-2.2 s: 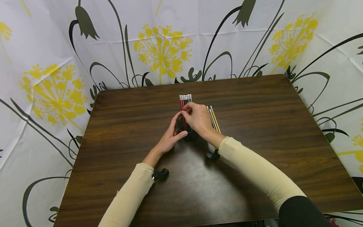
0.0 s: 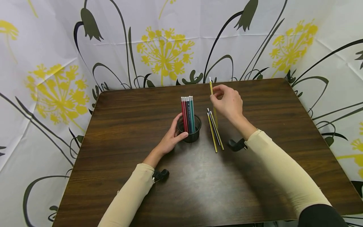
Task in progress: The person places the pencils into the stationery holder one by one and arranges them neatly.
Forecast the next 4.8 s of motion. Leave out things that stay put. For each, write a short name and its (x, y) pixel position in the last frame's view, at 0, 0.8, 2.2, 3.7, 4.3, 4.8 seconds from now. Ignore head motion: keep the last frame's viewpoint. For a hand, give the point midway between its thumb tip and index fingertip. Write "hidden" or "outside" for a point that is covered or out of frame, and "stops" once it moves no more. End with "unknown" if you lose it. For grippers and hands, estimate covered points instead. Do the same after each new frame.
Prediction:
yellow pencil: (214, 103) (195, 113) stops
yellow pencil: (217, 131) (217, 131) (217, 131) (217, 131) (219, 132) (214, 107)
right hand: (205, 93) (188, 106) (187, 110) (206, 120) (210, 123) (206, 97)

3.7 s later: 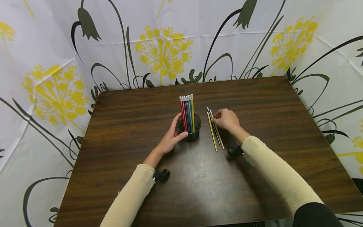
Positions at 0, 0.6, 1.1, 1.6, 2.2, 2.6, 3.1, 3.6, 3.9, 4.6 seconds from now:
yellow pencil: (217, 130) (219, 131) (214, 106) (192, 110) (191, 115) (191, 115) (190, 114) (190, 114) stops
right hand: (206, 119) (210, 122) (205, 96) (185, 103) (183, 112) (183, 113) (183, 110) (183, 110) (183, 110) (200, 105)

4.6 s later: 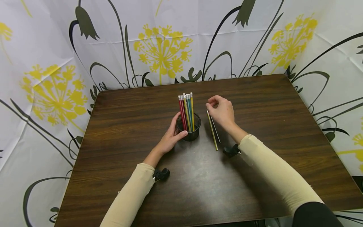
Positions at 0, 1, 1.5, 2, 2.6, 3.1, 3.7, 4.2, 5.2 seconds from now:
dark purple pencil: (214, 127) (216, 127) (213, 105) (196, 102) (187, 114) stops
right hand: (200, 104) (206, 118) (205, 97) (189, 95) (180, 111) (179, 114) (178, 110) (179, 110) (204, 124)

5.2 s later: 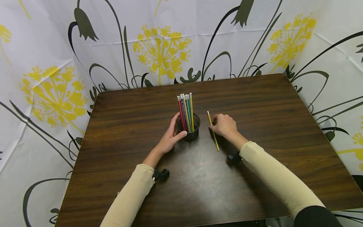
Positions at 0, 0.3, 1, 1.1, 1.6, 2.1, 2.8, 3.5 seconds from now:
yellow pencil: (213, 131) (215, 128) (198, 104) (195, 109) (191, 114) stops
right hand: (203, 124) (205, 120) (191, 101) (189, 105) (184, 113) (183, 113) (184, 111) (185, 110)

